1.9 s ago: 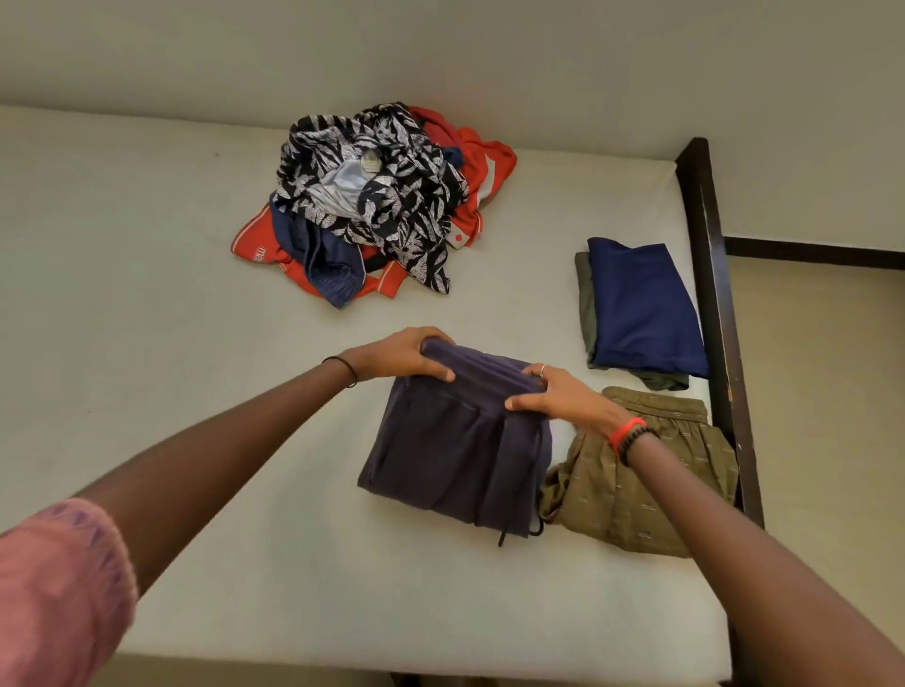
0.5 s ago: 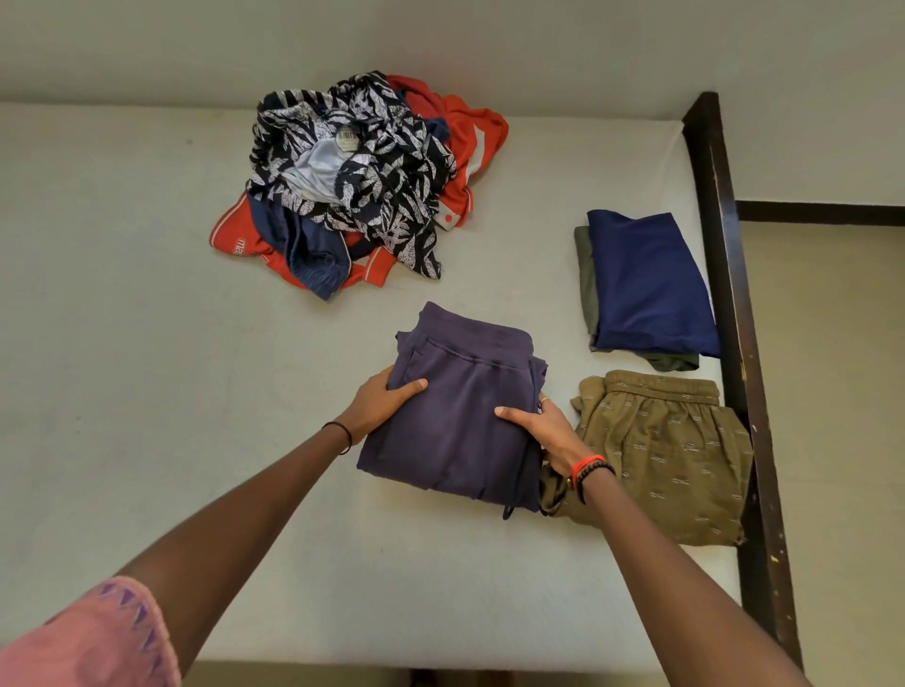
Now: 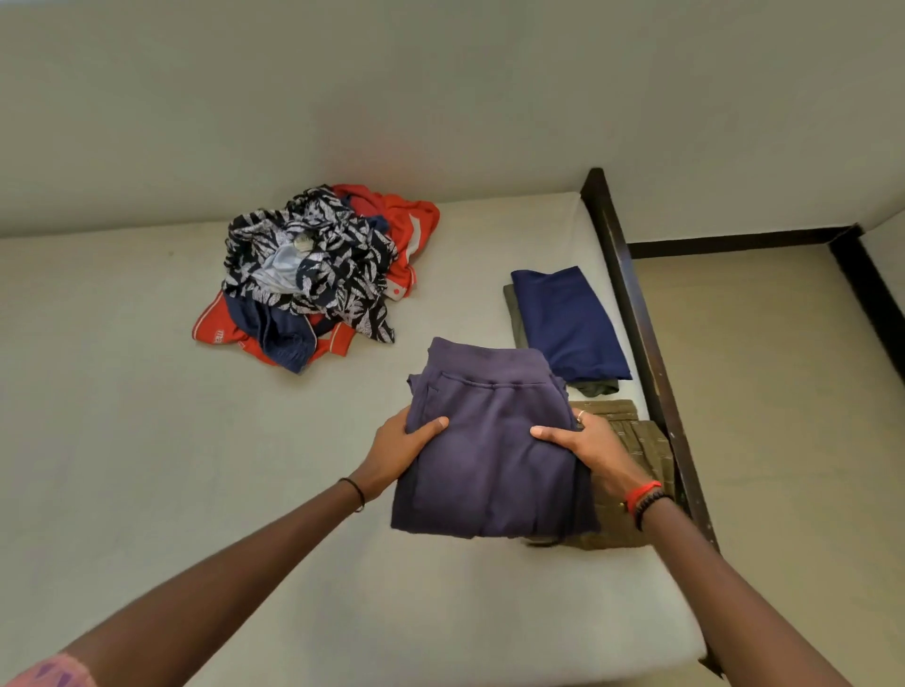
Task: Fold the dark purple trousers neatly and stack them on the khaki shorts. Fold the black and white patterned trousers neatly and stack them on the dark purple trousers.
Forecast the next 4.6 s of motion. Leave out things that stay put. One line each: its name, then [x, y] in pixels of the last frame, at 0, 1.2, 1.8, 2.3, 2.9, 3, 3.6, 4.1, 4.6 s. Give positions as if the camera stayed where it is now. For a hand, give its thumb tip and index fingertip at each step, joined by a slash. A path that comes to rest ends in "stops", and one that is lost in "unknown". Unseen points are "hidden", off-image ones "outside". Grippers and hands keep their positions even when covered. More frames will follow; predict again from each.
dark purple trousers: [489, 443] [598, 470] [591, 405] stops
black and white patterned trousers: [311, 262] [311, 262] [311, 262] [311, 262] [306, 251] [301, 249] [289, 215] [336, 90] outside
left hand: [447, 416]/[439, 401] [545, 463]/[528, 461] [443, 391]/[443, 395] [304, 299]/[303, 298] [321, 290]/[316, 276] [325, 284]/[319, 271] [293, 259]/[292, 246] [313, 40]/[286, 78] unknown
right hand: [528, 429]/[542, 419] [650, 469]/[675, 457] [566, 401]/[566, 390] [382, 285]/[380, 296] [294, 263]/[311, 263] [300, 255]/[315, 261] [273, 133]/[270, 135] outside unknown

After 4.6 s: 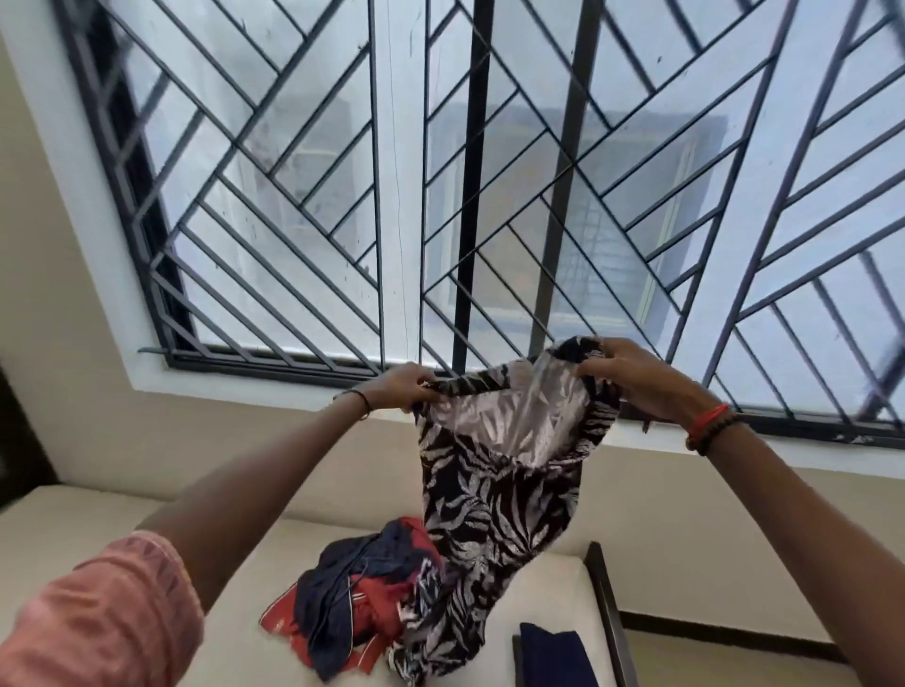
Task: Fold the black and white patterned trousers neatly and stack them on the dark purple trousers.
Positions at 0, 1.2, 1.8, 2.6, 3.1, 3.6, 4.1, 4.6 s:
black and white patterned trousers: [498, 503] [502, 530] [483, 556] [512, 540] [494, 540] [483, 507] [479, 500] [460, 509]
left hand: [444, 401]/[436, 403] [391, 296]/[422, 281] [369, 263]/[395, 293] [409, 298]/[377, 296] [398, 282]/[362, 266] [385, 250]/[400, 245] [371, 240]/[379, 248] [394, 246]/[382, 259]
right hand: [575, 375]/[561, 368] [695, 342]/[637, 352] [693, 385]/[697, 408] [711, 352]/[696, 331] [723, 318]/[734, 320] [692, 272]/[734, 237] [709, 236]/[696, 218] [630, 292]/[664, 271]

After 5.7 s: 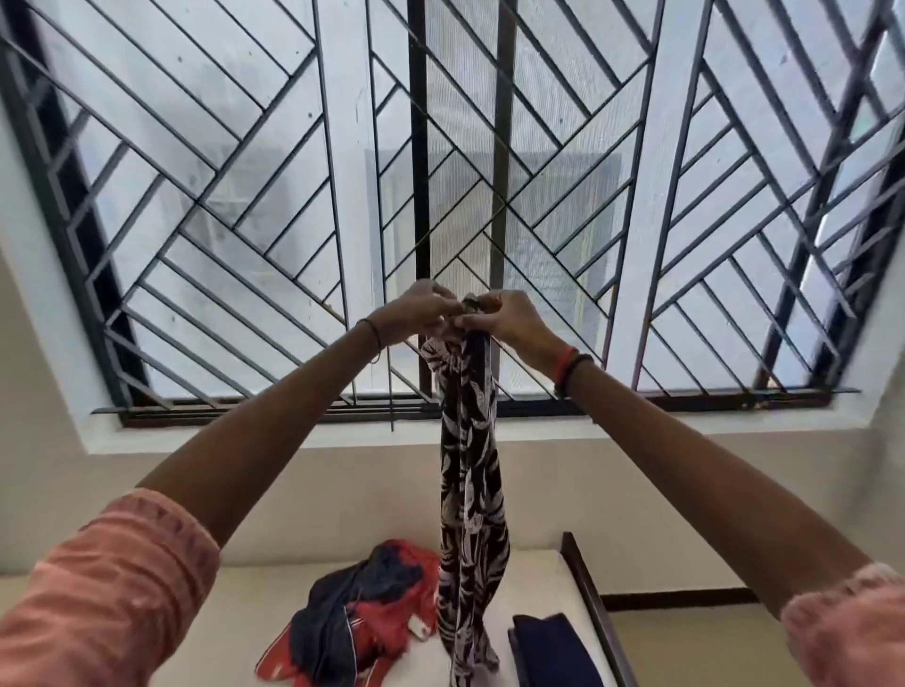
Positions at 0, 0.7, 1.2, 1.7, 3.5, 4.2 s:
black and white patterned trousers: [471, 489] [481, 493] [466, 501] [444, 471] [377, 410] [366, 466]
left hand: [462, 310]/[459, 311] [495, 279]/[496, 264] [503, 288]/[502, 290] [453, 272]/[440, 265] [101, 53]/[128, 57] [239, 253]/[217, 266]
right hand: [455, 326]/[465, 318] [504, 270]/[500, 264] [515, 391]/[505, 384] [520, 415]/[516, 413] [434, 586]/[436, 562] [504, 560]/[512, 552]

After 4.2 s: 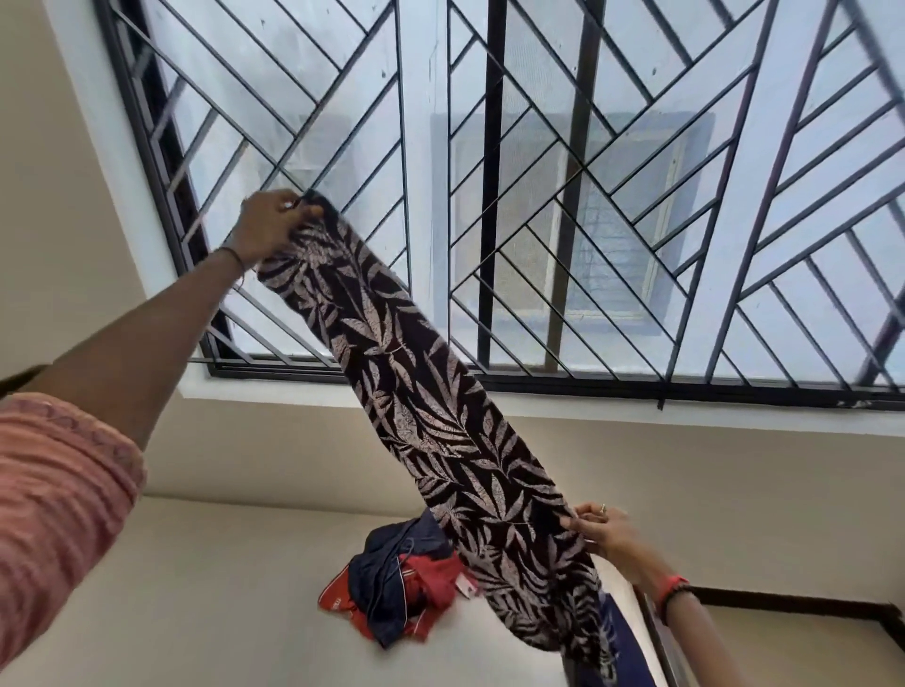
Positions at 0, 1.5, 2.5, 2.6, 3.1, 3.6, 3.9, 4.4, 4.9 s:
black and white patterned trousers: [431, 425] [517, 558] [489, 406] [487, 404] [466, 377] [460, 369] [448, 372] [427, 384] [436, 396]
left hand: [320, 210]/[299, 224] [536, 475]/[528, 475] [513, 278]/[515, 276] [512, 272]/[516, 270] [478, 242]/[483, 241] [464, 233]/[469, 235] [456, 235]/[460, 234] [430, 246]/[434, 247] [437, 231]/[443, 231]
right hand: [562, 530]/[570, 523] [539, 478]/[541, 471] [554, 508]/[566, 500] [538, 516]/[559, 495] [566, 510]/[568, 501] [510, 488]/[529, 467] [500, 502]/[507, 499] [478, 532]/[476, 542] [469, 543]/[465, 515]

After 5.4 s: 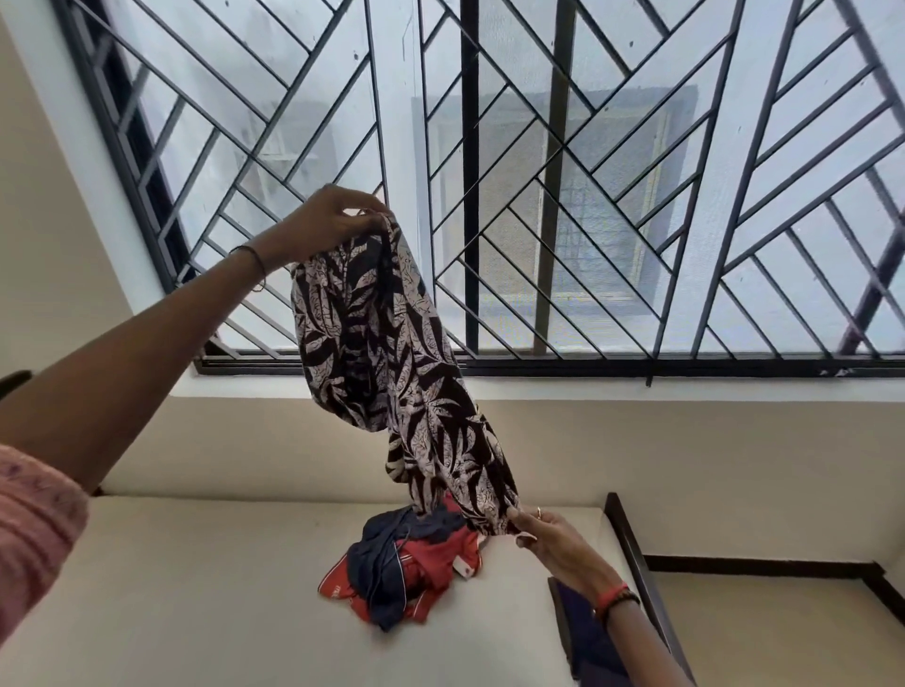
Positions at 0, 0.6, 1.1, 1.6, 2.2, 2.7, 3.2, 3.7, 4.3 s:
black and white patterned trousers: [400, 368] [425, 363] [423, 345] [409, 352] [406, 420] [478, 526] [559, 603] [526, 520] [512, 548]
left hand: [387, 224]/[396, 225] [420, 230]/[424, 232] [413, 209]/[417, 209] [392, 220]/[398, 220] [353, 351]/[353, 353] [395, 395]/[382, 401] [450, 427]/[454, 419] [514, 431]/[493, 403] [486, 438]/[492, 419]
right hand: [501, 516]/[509, 530] [463, 506]/[529, 483] [460, 471]/[525, 458] [489, 463]/[512, 441] [622, 434]/[624, 431] [661, 389]/[657, 395] [630, 452]/[626, 447] [537, 428]/[537, 420] [524, 469]/[511, 436]

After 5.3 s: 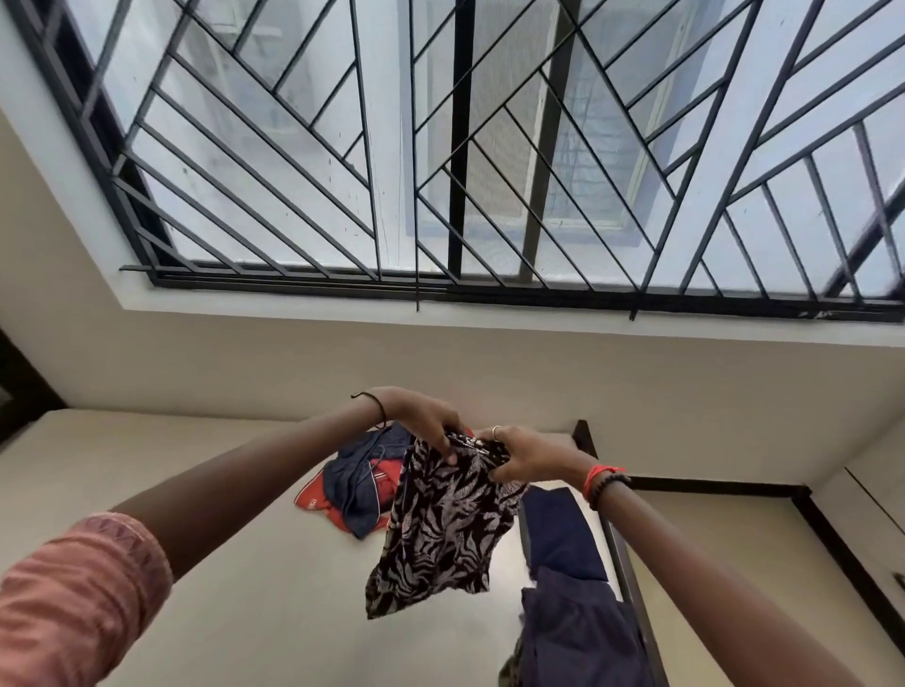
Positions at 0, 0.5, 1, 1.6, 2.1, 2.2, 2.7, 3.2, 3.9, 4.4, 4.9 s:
black and white patterned trousers: [445, 524] [457, 508] [473, 476] [455, 597] [434, 654] [436, 643] [442, 613] [446, 614] [451, 611] [514, 607] [582, 643]
left hand: [452, 459]/[454, 453] [444, 426]/[451, 424] [432, 500]/[448, 495] outside outside outside [437, 563]/[433, 554] [431, 577]/[408, 565] [433, 590]/[427, 577] [483, 583]/[480, 566] [556, 643]/[540, 614]
right hand: [495, 473]/[475, 445] [483, 431]/[488, 433] [488, 519]/[472, 495] outside outside outside [471, 579]/[473, 574] [473, 578]/[500, 574] [469, 611]/[482, 607] [536, 590]/[543, 586] [611, 632]/[618, 621]

